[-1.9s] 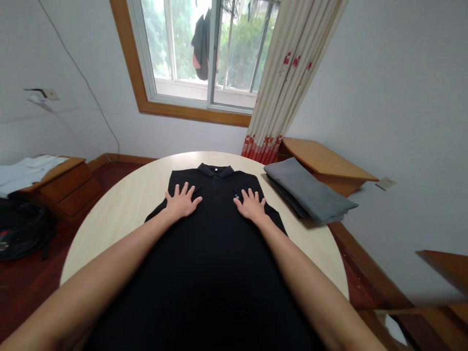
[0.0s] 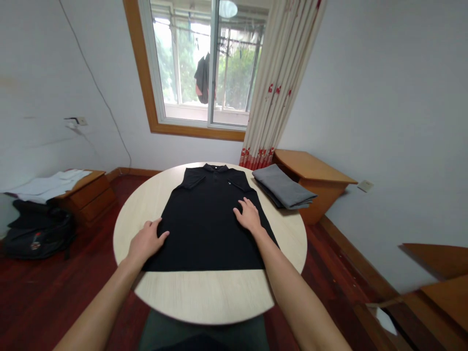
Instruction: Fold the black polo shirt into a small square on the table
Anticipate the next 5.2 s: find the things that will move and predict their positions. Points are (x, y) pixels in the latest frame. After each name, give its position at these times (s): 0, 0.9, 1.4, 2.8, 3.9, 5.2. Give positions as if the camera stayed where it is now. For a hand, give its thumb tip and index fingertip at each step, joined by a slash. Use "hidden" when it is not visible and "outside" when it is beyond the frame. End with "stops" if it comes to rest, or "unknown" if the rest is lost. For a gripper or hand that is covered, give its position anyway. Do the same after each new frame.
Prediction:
black polo shirt: (208, 213) (222, 212) (223, 212) (226, 221) stops
left hand: (166, 230)/(160, 220) (212, 249)/(213, 231) (218, 256)/(221, 240) (204, 178)/(199, 180) (208, 178)/(205, 174) (212, 232)/(216, 218)
right hand: (236, 211)/(239, 203) (236, 215)/(237, 211) (233, 214)/(232, 211) (208, 224)/(205, 217) (213, 229)/(206, 227) (222, 209)/(220, 210)

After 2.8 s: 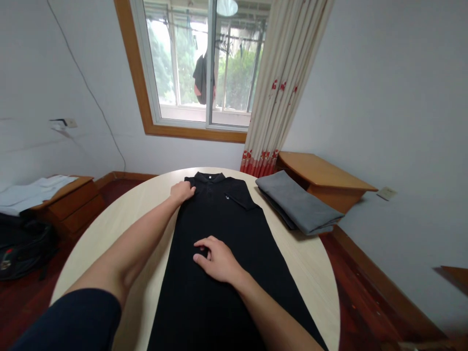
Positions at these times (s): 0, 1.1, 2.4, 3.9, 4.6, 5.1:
black polo shirt: (223, 244) (223, 240) (222, 243) (218, 241) (216, 241) (212, 237)
left hand: (196, 188)/(190, 190) (203, 187)/(200, 181) (201, 270)/(208, 245) (242, 312)/(245, 306) (252, 332)/(247, 318) (241, 330)/(231, 323)
right hand: (195, 258)/(193, 247) (202, 265)/(193, 261) (216, 236)/(213, 236) (251, 204)/(250, 205) (235, 184)/(234, 186) (217, 194)/(219, 188)

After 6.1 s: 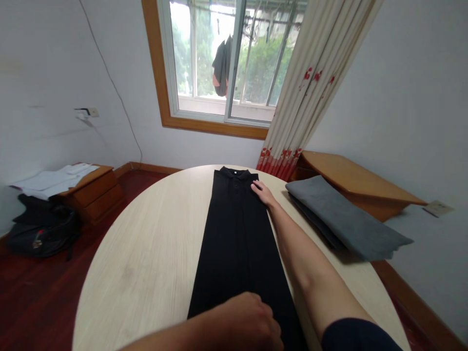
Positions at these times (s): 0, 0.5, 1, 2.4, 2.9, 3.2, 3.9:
black polo shirt: (238, 237) (241, 243) (237, 246) hidden (239, 247) stops
left hand: outside (252, 269)/(249, 273) (253, 276)/(257, 261) (263, 295)/(265, 265) (261, 293)/(265, 267) (224, 240)/(232, 237) (207, 233)/(218, 232)
right hand: (250, 187)/(252, 183) (252, 270)/(247, 241) outside/(255, 315) unknown

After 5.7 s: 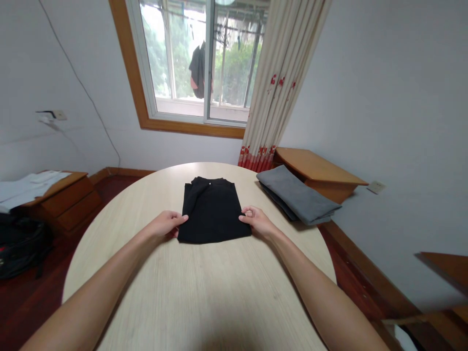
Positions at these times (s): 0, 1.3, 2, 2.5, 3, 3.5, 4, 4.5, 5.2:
black polo shirt: (213, 211) (211, 242) (214, 233) (214, 236) (215, 226) (213, 216) stops
right hand: (237, 217)/(243, 213) (235, 213)/(234, 198) (238, 193)/(245, 193) (237, 214)/(240, 206) (239, 222)/(238, 216) (243, 228)/(244, 223) (248, 239)/(251, 235) (242, 232)/(243, 231) (225, 224)/(227, 211)

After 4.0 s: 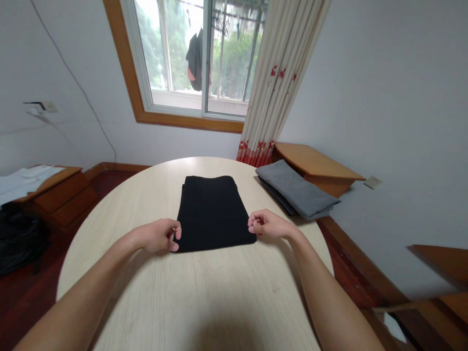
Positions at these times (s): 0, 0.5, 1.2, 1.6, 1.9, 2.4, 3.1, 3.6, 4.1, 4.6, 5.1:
black polo shirt: (213, 212) (212, 216) (211, 214) (213, 219) (213, 265) (213, 264) (213, 264) (213, 267) (213, 264) (212, 264) (215, 228)
left hand: (177, 250)/(176, 241) (197, 240)/(188, 244) (199, 222)/(197, 210) (188, 226)/(190, 216) (184, 224)/(175, 229) (186, 208)/(177, 215) (186, 210)/(182, 205) (203, 220)/(204, 206) (201, 223)/(198, 207) (193, 245)/(193, 227) (199, 216)/(200, 205)
right hand: (247, 233)/(250, 230) (241, 227)/(242, 226) (224, 219)/(225, 206) (233, 221)/(232, 215) (237, 223)/(239, 228) (237, 205)/(240, 213) (237, 207)/(244, 203) (222, 218)/(221, 202) (225, 218)/(227, 204) (246, 231)/(247, 230) (239, 209)/(238, 203)

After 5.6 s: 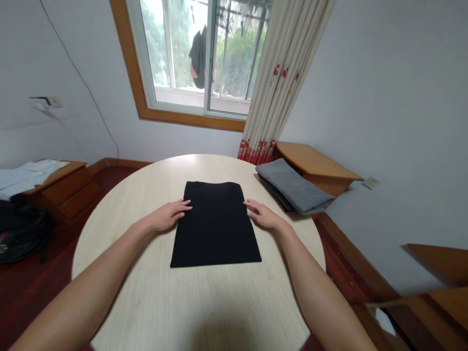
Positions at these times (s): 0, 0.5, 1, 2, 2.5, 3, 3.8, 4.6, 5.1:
black polo shirt: (215, 220) (215, 219) (214, 216) (216, 203) (217, 221) (217, 220) (216, 216) (217, 220) (213, 219)
left hand: (185, 215)/(193, 209) (188, 224)/(202, 220) (187, 222)/(195, 219) (189, 213)/(181, 205) (191, 217)/(177, 222) unknown
right hand: (248, 214)/(241, 204) (249, 227)/(239, 219) (248, 227)/(241, 222) (243, 210)/(251, 208) (246, 216)/(249, 218) (241, 205)/(250, 212) (242, 199)/(240, 190) (228, 204)/(227, 192) (224, 210)/(228, 197)

